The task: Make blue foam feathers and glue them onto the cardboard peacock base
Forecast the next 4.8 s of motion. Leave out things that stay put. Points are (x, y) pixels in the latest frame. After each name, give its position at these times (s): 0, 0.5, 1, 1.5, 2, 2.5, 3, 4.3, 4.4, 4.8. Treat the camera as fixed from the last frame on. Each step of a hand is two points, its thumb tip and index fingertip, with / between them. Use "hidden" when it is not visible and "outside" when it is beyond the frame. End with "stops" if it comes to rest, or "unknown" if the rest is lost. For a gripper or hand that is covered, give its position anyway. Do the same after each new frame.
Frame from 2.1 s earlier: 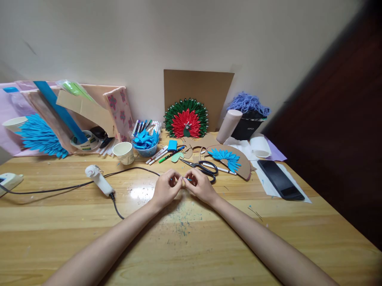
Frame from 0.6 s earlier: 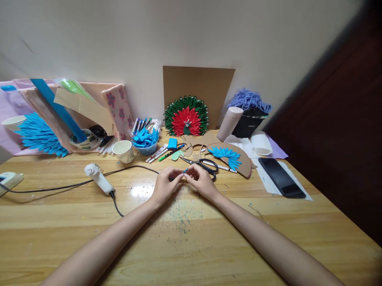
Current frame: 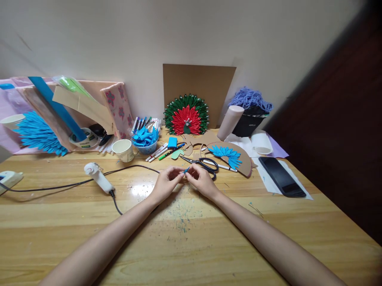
small blue foam feather piece: (186, 171) (186, 171) (185, 170) (184, 173) (154, 189) (58, 178) (88, 183) (93, 186) (92, 186) (90, 184)
white hot glue gun: (98, 177) (98, 177) (98, 177) (98, 177) (98, 177) (97, 180) (121, 180) (118, 188) stops
left hand: (185, 175)/(185, 171) (183, 173)/(183, 173) (183, 173)/(182, 174) (183, 172)/(182, 173) (150, 183)/(151, 186) (48, 175)/(57, 177) (83, 179)/(88, 181) (89, 180)/(92, 185) (89, 180)/(92, 184) (86, 179)/(90, 183)
right hand: (186, 174)/(187, 175) (185, 175)/(187, 175) (187, 173)/(188, 175) (187, 172)/(187, 176) (181, 180)/(180, 183) (93, 196)/(99, 185) (114, 194)/(117, 194) (113, 200)/(109, 192) (113, 200)/(109, 192) (113, 200)/(112, 200)

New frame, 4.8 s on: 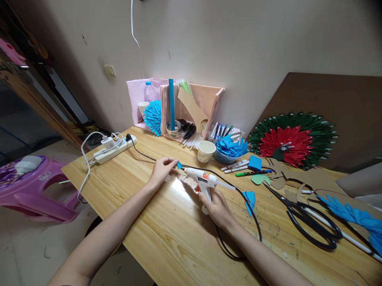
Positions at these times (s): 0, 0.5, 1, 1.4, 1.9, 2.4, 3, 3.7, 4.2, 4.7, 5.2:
small blue foam feather piece: (180, 165) (181, 167) (182, 167) (182, 167) (164, 154) (182, 183) (294, 207) (293, 214) (302, 208) stops
white hot glue gun: (203, 180) (204, 179) (203, 179) (203, 179) (189, 158) (178, 157) stops
left hand: (180, 160)/(178, 164) (183, 161)/(181, 165) (183, 162)/(181, 165) (182, 161)/(181, 163) (163, 150)/(163, 153) (181, 176)/(180, 178) (298, 200)/(288, 203) (297, 205)/(288, 207) (301, 210)/(294, 211) stops
right hand: (200, 191)/(194, 189) (200, 190)/(195, 187) (200, 190)/(194, 185) (200, 190)/(194, 183) (185, 167)/(183, 166) (201, 183)/(200, 173) (308, 211)/(301, 209) (299, 213)/(298, 218) (310, 211)/(304, 215) stops

